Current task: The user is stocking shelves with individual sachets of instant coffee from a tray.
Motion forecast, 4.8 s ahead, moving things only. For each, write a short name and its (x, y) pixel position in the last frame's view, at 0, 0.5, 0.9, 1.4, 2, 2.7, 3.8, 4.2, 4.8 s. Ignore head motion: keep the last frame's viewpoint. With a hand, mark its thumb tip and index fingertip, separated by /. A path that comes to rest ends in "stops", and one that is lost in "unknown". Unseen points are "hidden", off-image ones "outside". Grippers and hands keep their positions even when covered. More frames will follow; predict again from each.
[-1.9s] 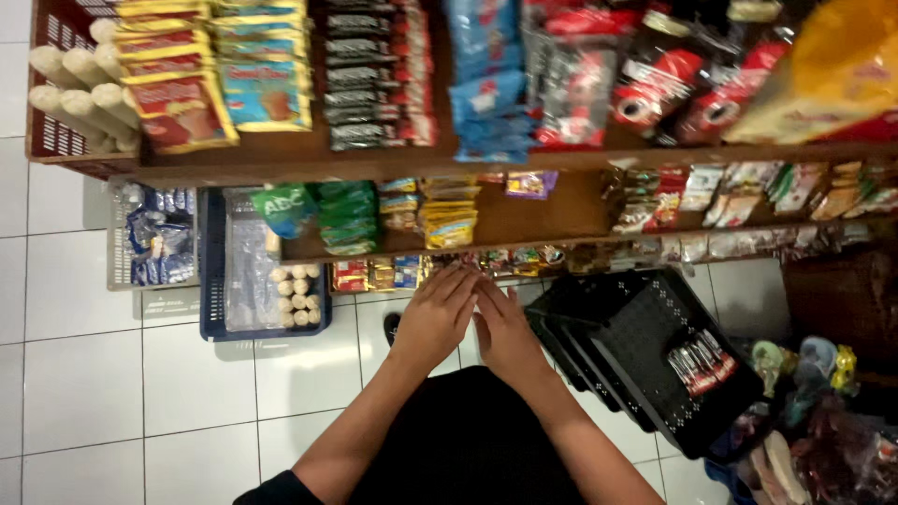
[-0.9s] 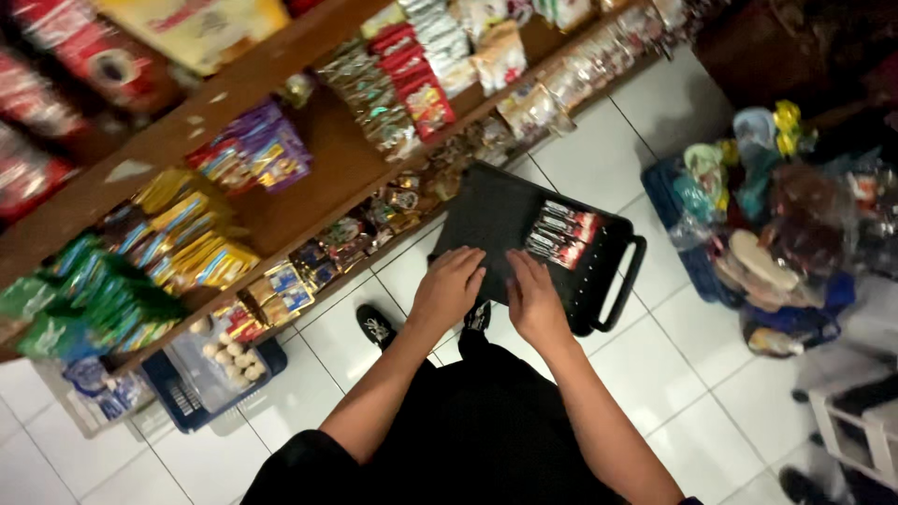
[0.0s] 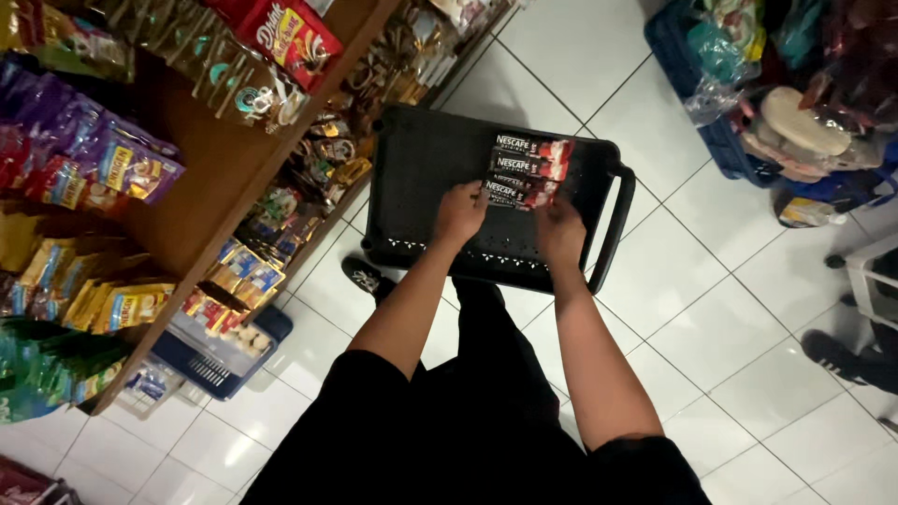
black and red Nescafe sachet: (518, 198) (507, 211) (427, 245) (266, 321) outside outside outside outside outside
left hand: (486, 193)/(482, 188) (474, 203)/(465, 205) (380, 252)/(378, 252) (250, 343)/(256, 337) outside outside outside outside outside
right hand: (538, 201)/(545, 201) (534, 214)/(545, 213) (465, 236)/(469, 232) (263, 328)/(277, 300) outside outside outside outside outside

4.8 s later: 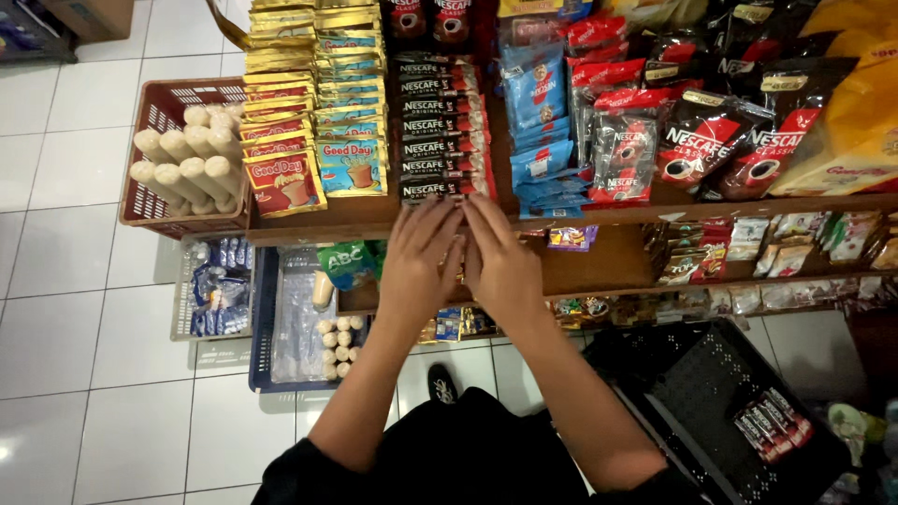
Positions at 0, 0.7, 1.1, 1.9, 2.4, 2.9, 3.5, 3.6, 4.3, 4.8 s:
black and red Nescafe sachet: (777, 422) (777, 422) (777, 422) (777, 422) (777, 422) (782, 428) (799, 430) (808, 434) (839, 411) (755, 352)
left hand: (463, 237)/(464, 211) (532, 330)/(530, 309) (564, 366)/(557, 359) (734, 449)/(721, 442) (752, 435)/(746, 429) (771, 414)/(756, 403) (793, 409)/(780, 405) (803, 414)/(787, 409) (824, 388)/(804, 380) (730, 340)/(712, 331)
right hand: (472, 240)/(462, 208) (529, 327)/(528, 304) (560, 366)/(559, 352) (753, 444)/(754, 436) (800, 473)/(808, 468) (799, 449)/(806, 451) (824, 448)/(821, 457) (835, 450)/(832, 460) (883, 434)/(895, 439) (802, 364)/(817, 358)

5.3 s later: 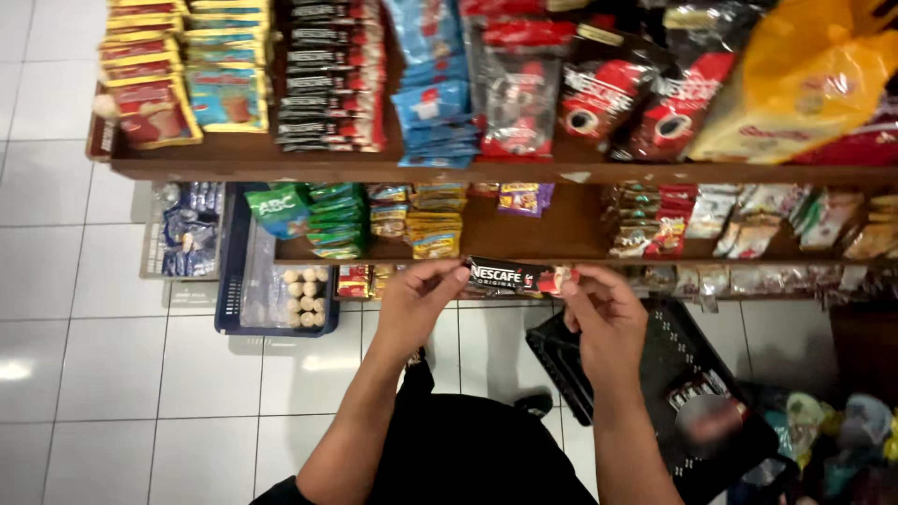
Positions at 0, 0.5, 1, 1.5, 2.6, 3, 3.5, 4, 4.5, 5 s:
black and red Nescafe sachet: (519, 278) (342, 231) (218, 143) (206, 72) outside outside stops
left hand: (467, 272)/(467, 263) (316, 231)/(320, 225) (229, 152)/(237, 149) (208, 87)/(214, 85) outside outside (304, 3)/outside (284, 42)/(288, 24) (286, 164)/(295, 137) (337, 253)/(352, 234)
right hand: (568, 284)/(580, 268) (404, 255)/(403, 229) (275, 175)/(256, 149) (269, 102)/(250, 83) outside outside (352, 3)/outside (301, 63)/(282, 3) (317, 181)/(299, 138) (366, 267)/(363, 228)

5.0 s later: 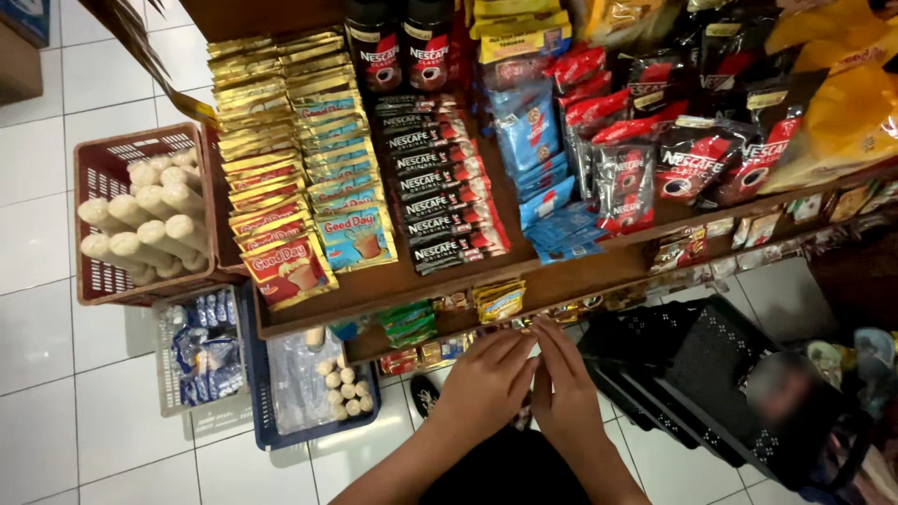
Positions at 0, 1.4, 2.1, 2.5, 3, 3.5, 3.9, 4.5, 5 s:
black and red Nescafe sachet: hidden (793, 369) (793, 369) (793, 369) (789, 369) (815, 376) (834, 369) (750, 387) (636, 454)
left hand: (535, 362)/(537, 339) (801, 439)/(804, 432) (778, 370)/(776, 365) (784, 368)/(775, 362) (803, 394)/(788, 387) (816, 391)/(799, 382) (843, 374)/(812, 355) (725, 389)/(705, 378) (582, 447)/(564, 432)
right hand: (543, 363)/(533, 328) (819, 460)/(810, 437) (812, 407)/(818, 395) (800, 412)/(801, 412) (800, 377)/(807, 388) (827, 390)/(824, 393) (856, 377)/(853, 379) (761, 377)/(759, 367) (659, 451)/(664, 431)

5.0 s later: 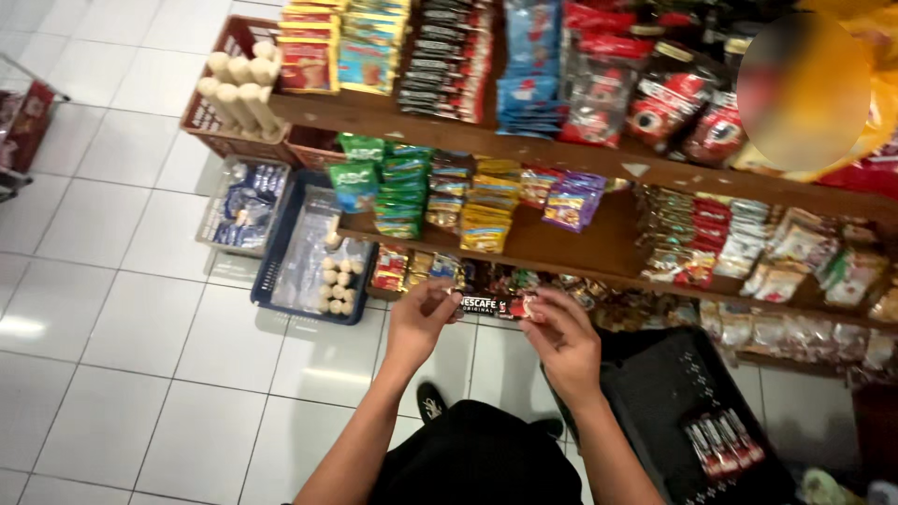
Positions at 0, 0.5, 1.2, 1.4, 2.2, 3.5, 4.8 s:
black and red Nescafe sachet: (495, 306) (420, 220) (422, 35) (433, 14) outside (465, 15) (465, 15)
left hand: (461, 297)/(455, 287) (390, 235)/(388, 217) (390, 53)/(402, 49) (393, 22)/(412, 27) (423, 9)/(426, 10) (402, 112)/(411, 104) (508, 289)/(513, 284)
right hand: (520, 322)/(530, 303) (448, 233)/(446, 225) (448, 56)/(446, 64) (466, 28)/(463, 26) (488, 28)/(490, 22) (412, 127)/(403, 91) (502, 296)/(510, 261)

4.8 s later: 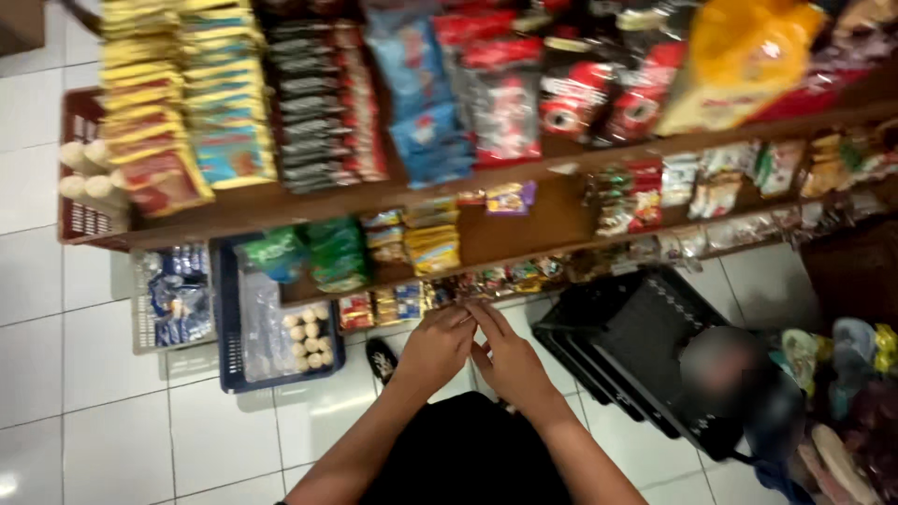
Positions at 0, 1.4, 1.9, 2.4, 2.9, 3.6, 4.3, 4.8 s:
black and red Nescafe sachet: hidden (717, 360) (717, 360) (717, 360) (715, 362) (740, 328) (582, 348) (440, 378)
left hand: (476, 328)/(479, 319) (706, 361)/(713, 352) (706, 333)/(710, 329) (684, 347)/(678, 339) (711, 359)/(699, 348) (721, 315)/(710, 306) (555, 367)/(538, 336) (411, 405)/(410, 395)
right hand: (473, 344)/(468, 302) (714, 369)/(732, 331) (715, 354)/(736, 335) (732, 383)/(740, 375) (727, 376)/(732, 380) (776, 333)/(778, 331) (613, 362)/(621, 341) (473, 393)/(473, 370)

